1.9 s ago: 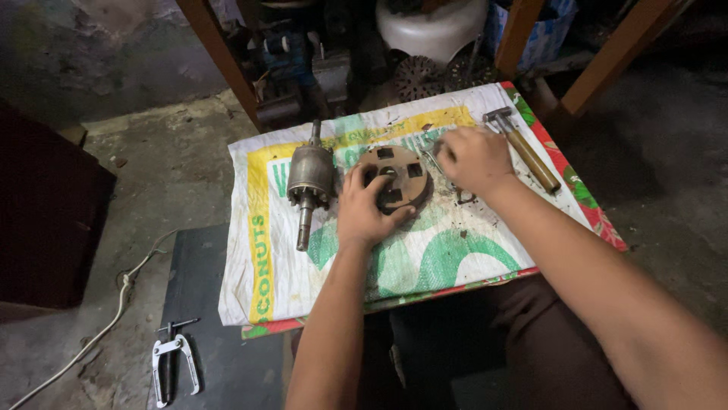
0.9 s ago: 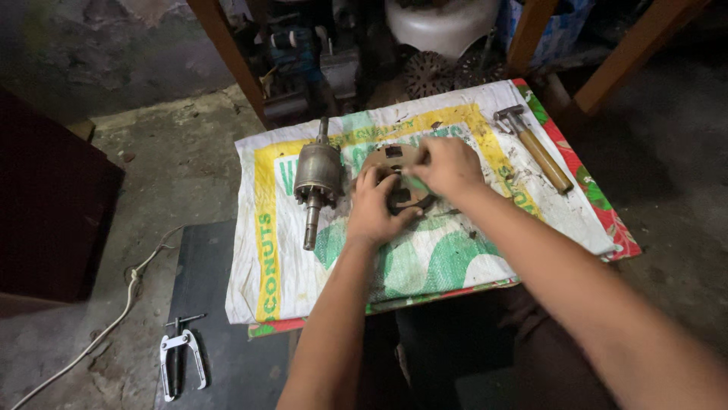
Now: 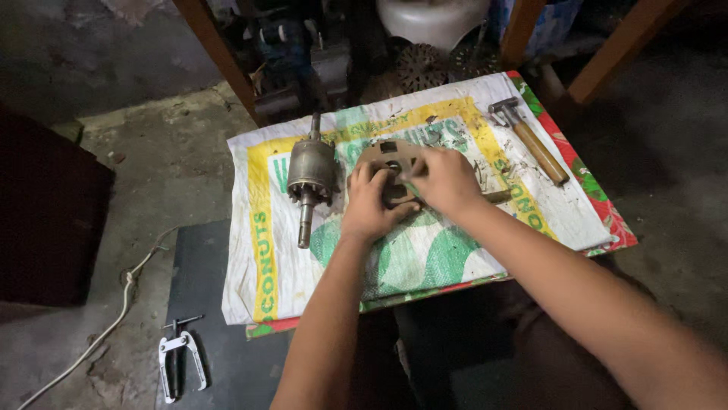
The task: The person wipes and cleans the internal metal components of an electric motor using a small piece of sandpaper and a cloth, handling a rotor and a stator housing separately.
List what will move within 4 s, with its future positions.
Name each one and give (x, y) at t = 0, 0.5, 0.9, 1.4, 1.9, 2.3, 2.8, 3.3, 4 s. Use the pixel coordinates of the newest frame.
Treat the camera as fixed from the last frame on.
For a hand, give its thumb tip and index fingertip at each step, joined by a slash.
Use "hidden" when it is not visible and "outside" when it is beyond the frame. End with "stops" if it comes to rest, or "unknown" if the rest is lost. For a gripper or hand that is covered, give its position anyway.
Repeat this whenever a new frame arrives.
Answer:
round metal motor end cover: (394, 171) (391, 170) (391, 172) (394, 170) (392, 171) (394, 169) (394, 168) (391, 168) (387, 156)
piece of sandpaper: (412, 179) (409, 190) (411, 180) (415, 197) (427, 166) (485, 146) (485, 146) (471, 147) (460, 149)
left hand: (415, 209)/(391, 175) (412, 208)/(393, 172) (412, 214)/(390, 173) (410, 213)/(391, 172) (415, 214)/(393, 173) (414, 211)/(391, 170) (414, 209)/(392, 169) (423, 205)/(388, 169) (344, 156)/(360, 153)
right hand: (403, 177)/(418, 171) (401, 182)/(416, 174) (406, 177)/(422, 173) (411, 184)/(427, 179) (418, 160)/(435, 157) (487, 124)/(474, 120) (505, 113)/(477, 132) (492, 125)/(466, 118) (461, 140)/(469, 123)

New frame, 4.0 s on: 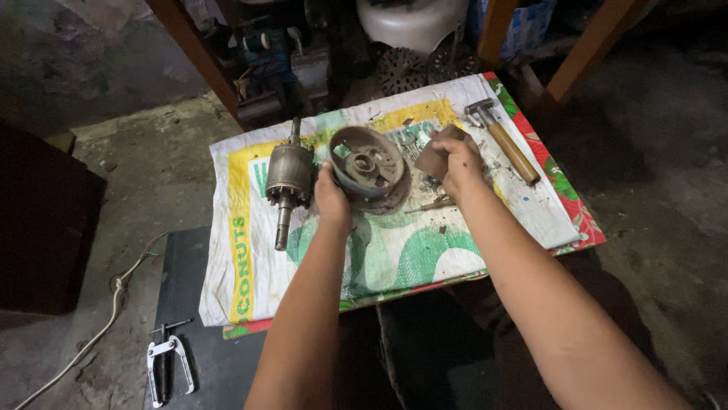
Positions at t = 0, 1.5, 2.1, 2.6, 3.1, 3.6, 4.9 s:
round metal motor end cover: (366, 162) (365, 169) (362, 168) (364, 169) (362, 169) (357, 165) (367, 177)
piece of sandpaper: (439, 153) (405, 144) (411, 145) (411, 145) (430, 121) hidden (368, 133)
screwdriver with yellowish handle: (437, 205) hidden hidden (435, 147) (442, 158) (449, 172) (449, 172)
left hand: (323, 163)/(340, 159) (347, 178)/(327, 156) (346, 175)/(327, 157) (345, 179)/(327, 158) (340, 172)/(326, 163) (336, 167)/(329, 156) (335, 171)/(332, 168)
right hand: (438, 143)/(446, 126) (408, 173)/(420, 165) (394, 198)/(396, 194) (459, 159)/(448, 135) (425, 135)/(432, 124) (358, 164)/(361, 142) (371, 169)/(351, 163)

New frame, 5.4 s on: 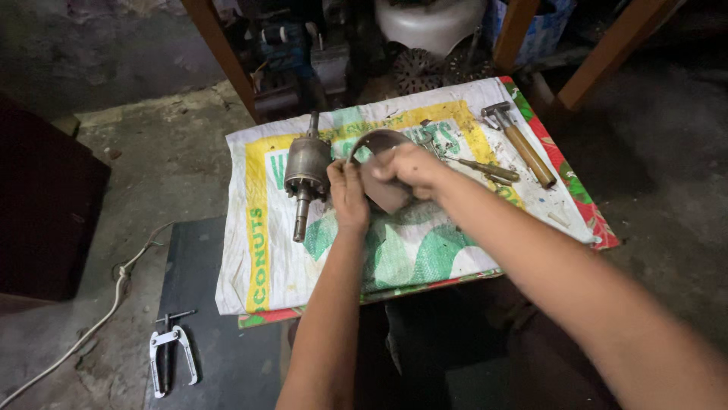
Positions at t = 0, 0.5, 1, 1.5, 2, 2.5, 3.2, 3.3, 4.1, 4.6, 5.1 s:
round metal motor end cover: (384, 163) (388, 168) (385, 171) (387, 168) (394, 175) (392, 175) (392, 178) (392, 175) (386, 176) (394, 149) (394, 149)
piece of sandpaper: (386, 187) (460, 103) (475, 108) (439, 126) (404, 145) hidden hidden hidden (412, 171) (421, 152) (392, 188)
left hand: (349, 166)/(350, 163) (348, 164)/(353, 162) (348, 164)/(352, 163) (350, 166)/(356, 160) (354, 166)/(360, 165) (349, 167)/(358, 160) (354, 167)/(360, 158) (352, 167)/(359, 159) (363, 185)/(341, 153) (371, 147)/(377, 107) (376, 148)/(378, 117)
right hand: (383, 176)/(379, 174) (470, 86)/(462, 76) (462, 115)/(459, 105) (378, 169)/(369, 162) (400, 155)/(397, 150) (377, 193)/(370, 191) (378, 188)/(375, 187) (386, 198)/(381, 196) (432, 196)/(409, 182) (433, 176)/(422, 164) (397, 200)/(399, 191)

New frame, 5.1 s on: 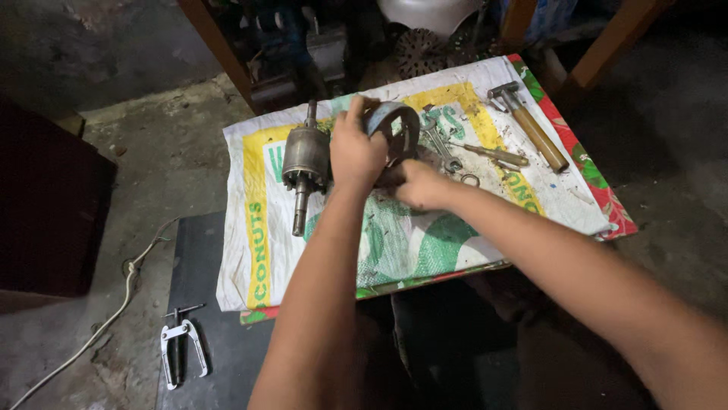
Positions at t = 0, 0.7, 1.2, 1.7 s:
round metal motor end cover: (392, 136) (389, 134) (417, 144) (421, 127)
piece of sandpaper: (391, 177) (409, 157) (417, 170) (429, 155)
left hand: (373, 136)/(374, 102) (366, 148)/(366, 110) (422, 116)/(394, 99) (408, 119)/(415, 86)
right hand: (398, 189)/(399, 179) (421, 173)/(412, 162) (422, 173)/(413, 162) (433, 162)/(429, 148)

